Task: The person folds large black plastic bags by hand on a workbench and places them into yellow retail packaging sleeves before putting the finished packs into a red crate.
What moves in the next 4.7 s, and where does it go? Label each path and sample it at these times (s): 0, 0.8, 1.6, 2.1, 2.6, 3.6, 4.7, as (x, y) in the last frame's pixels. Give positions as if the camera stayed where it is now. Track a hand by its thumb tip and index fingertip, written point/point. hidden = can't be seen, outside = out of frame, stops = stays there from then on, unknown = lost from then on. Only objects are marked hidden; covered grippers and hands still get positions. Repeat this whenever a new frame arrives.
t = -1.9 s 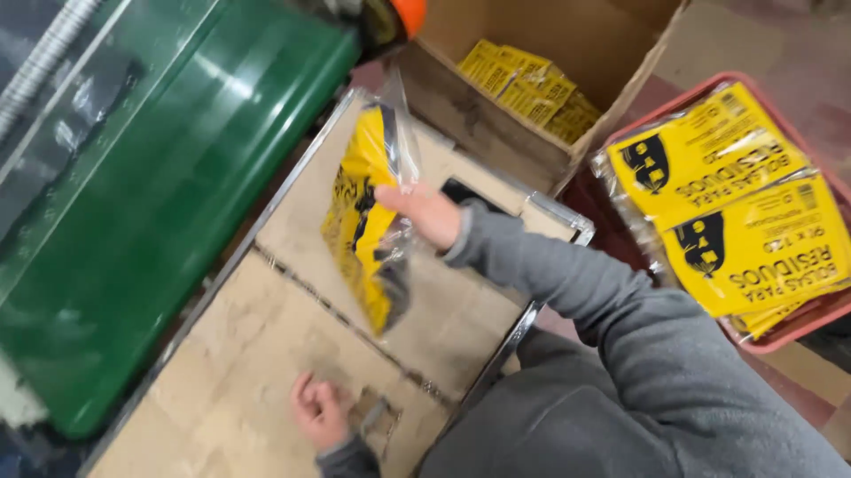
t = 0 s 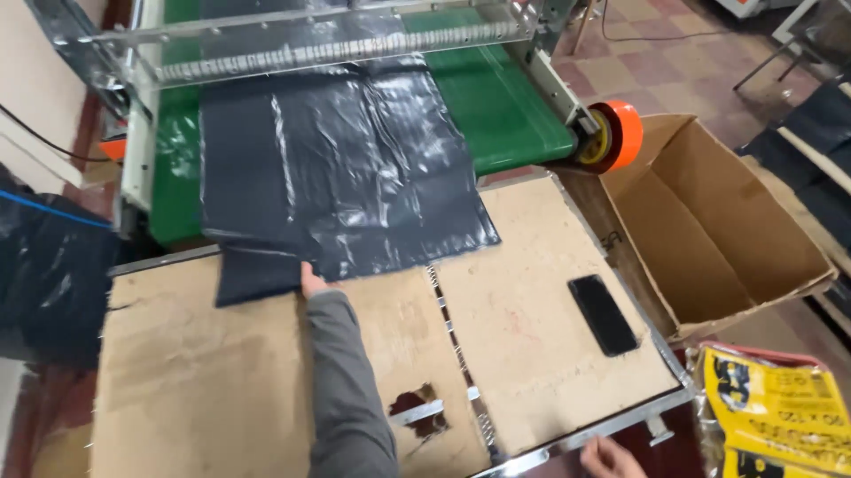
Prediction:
black plastic bags: (339, 166) (390, 310) (404, 238) (424, 325) (422, 283) (440, 283) (434, 290)
left hand: (302, 256)/(320, 248) (199, 355)/(208, 333) (246, 407)/(235, 420) (259, 415)/(241, 430) (336, 282)/(316, 269) (264, 321)/(245, 317) (405, 340)/(385, 306)
right hand: (586, 463)/(587, 462) (582, 352)/(581, 335) (543, 289)/(549, 294) (548, 291)/(551, 292) (488, 196)/(505, 188) (518, 216)/(509, 202) (428, 311)/(430, 275)

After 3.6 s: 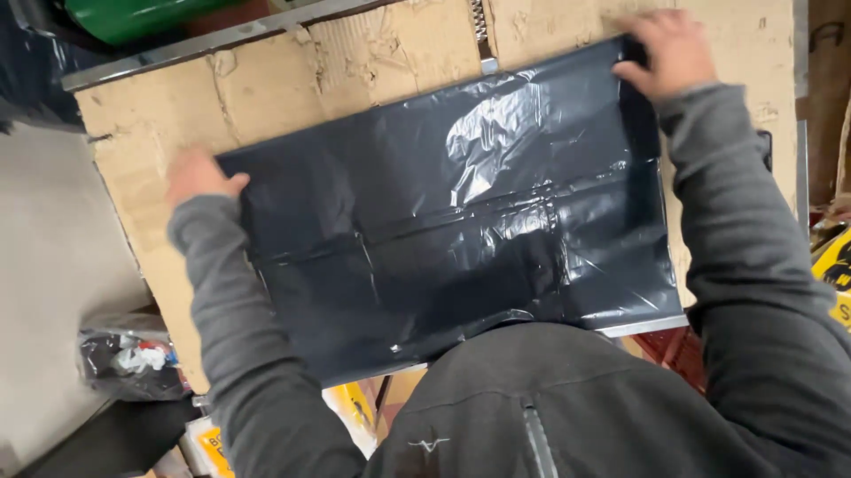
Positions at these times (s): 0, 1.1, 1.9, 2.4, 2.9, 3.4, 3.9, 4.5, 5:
black plastic bags: (459, 212) (449, 211) (504, 271) (535, 236) (519, 243) (537, 163) (537, 181) (527, 286) (520, 301)
yellow printed packaging sleeve: (226, 449) (226, 449) (226, 449) (226, 449) (226, 449) outside (265, 471) (182, 413) (278, 256)
left hand: (252, 187)/(230, 177) (414, 243)/(391, 203) (443, 262)/(444, 272) (447, 224)/(430, 220) (447, 354)/(432, 340) (338, 453)/(325, 455) (313, 450)/(312, 446) (246, 346)/(235, 350) (367, 280)/(362, 279)
right hand: (632, 66)/(628, 36) (445, 221)/(455, 173) (483, 360)/(473, 339) (583, 303)/(569, 287) (613, 119)/(603, 114) (605, 148)/(606, 142) (614, 161)/(615, 153) (603, 276)/(595, 251) (591, 276)/(579, 261)

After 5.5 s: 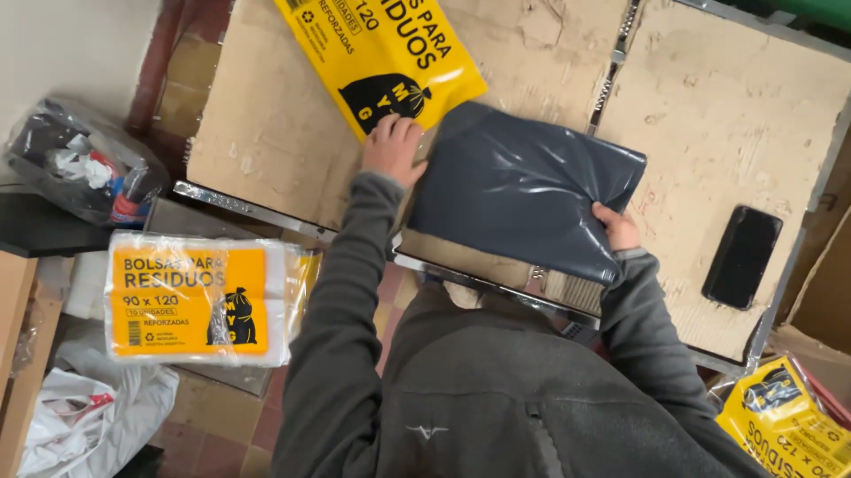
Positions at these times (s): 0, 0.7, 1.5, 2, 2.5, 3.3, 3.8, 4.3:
black plastic bags: (525, 193) (472, 176) (505, 246) hidden hidden hidden hidden hidden
yellow printed packaging sleeve: (383, 56) outside (531, 131) (543, 243) outside (822, 258) stops
left hand: (422, 158)/(416, 130) (380, 120)/(376, 100) (438, 241)/(451, 220) unknown
right hand: (596, 203)/(590, 195) (550, 190)/(544, 186) (580, 227)/(585, 217) (643, 349)/(673, 305) outside (690, 301)/(694, 298) (561, 297)/(565, 294) (592, 253)/(600, 244)

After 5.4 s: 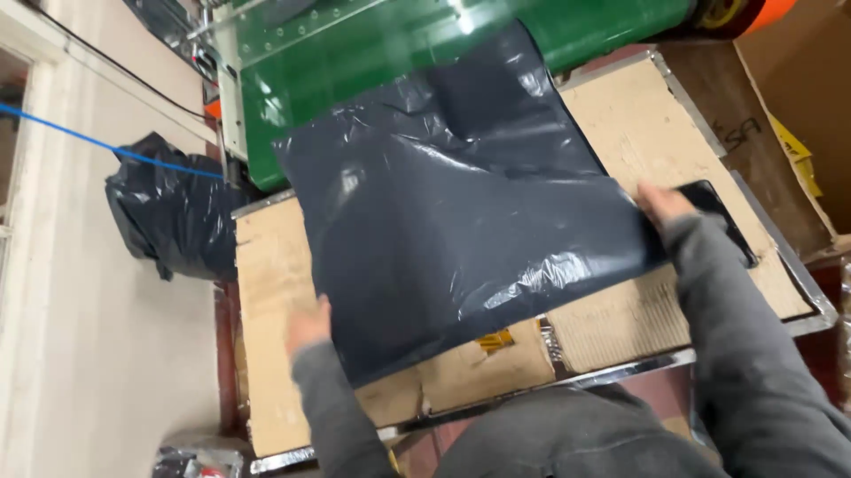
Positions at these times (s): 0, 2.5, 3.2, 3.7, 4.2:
black plastic bags: (465, 212) (532, 217) (529, 262) (566, 253) (623, 246)
left hand: (328, 286)/(302, 296) (340, 288)/(330, 284) (476, 306)/(445, 272) (473, 392)/(468, 383) (489, 275)/(499, 288)
right hand: (642, 184)/(636, 198) (656, 157)/(662, 149) (531, 266)/(528, 226) (522, 369)/(502, 330) (624, 323)/(595, 324)

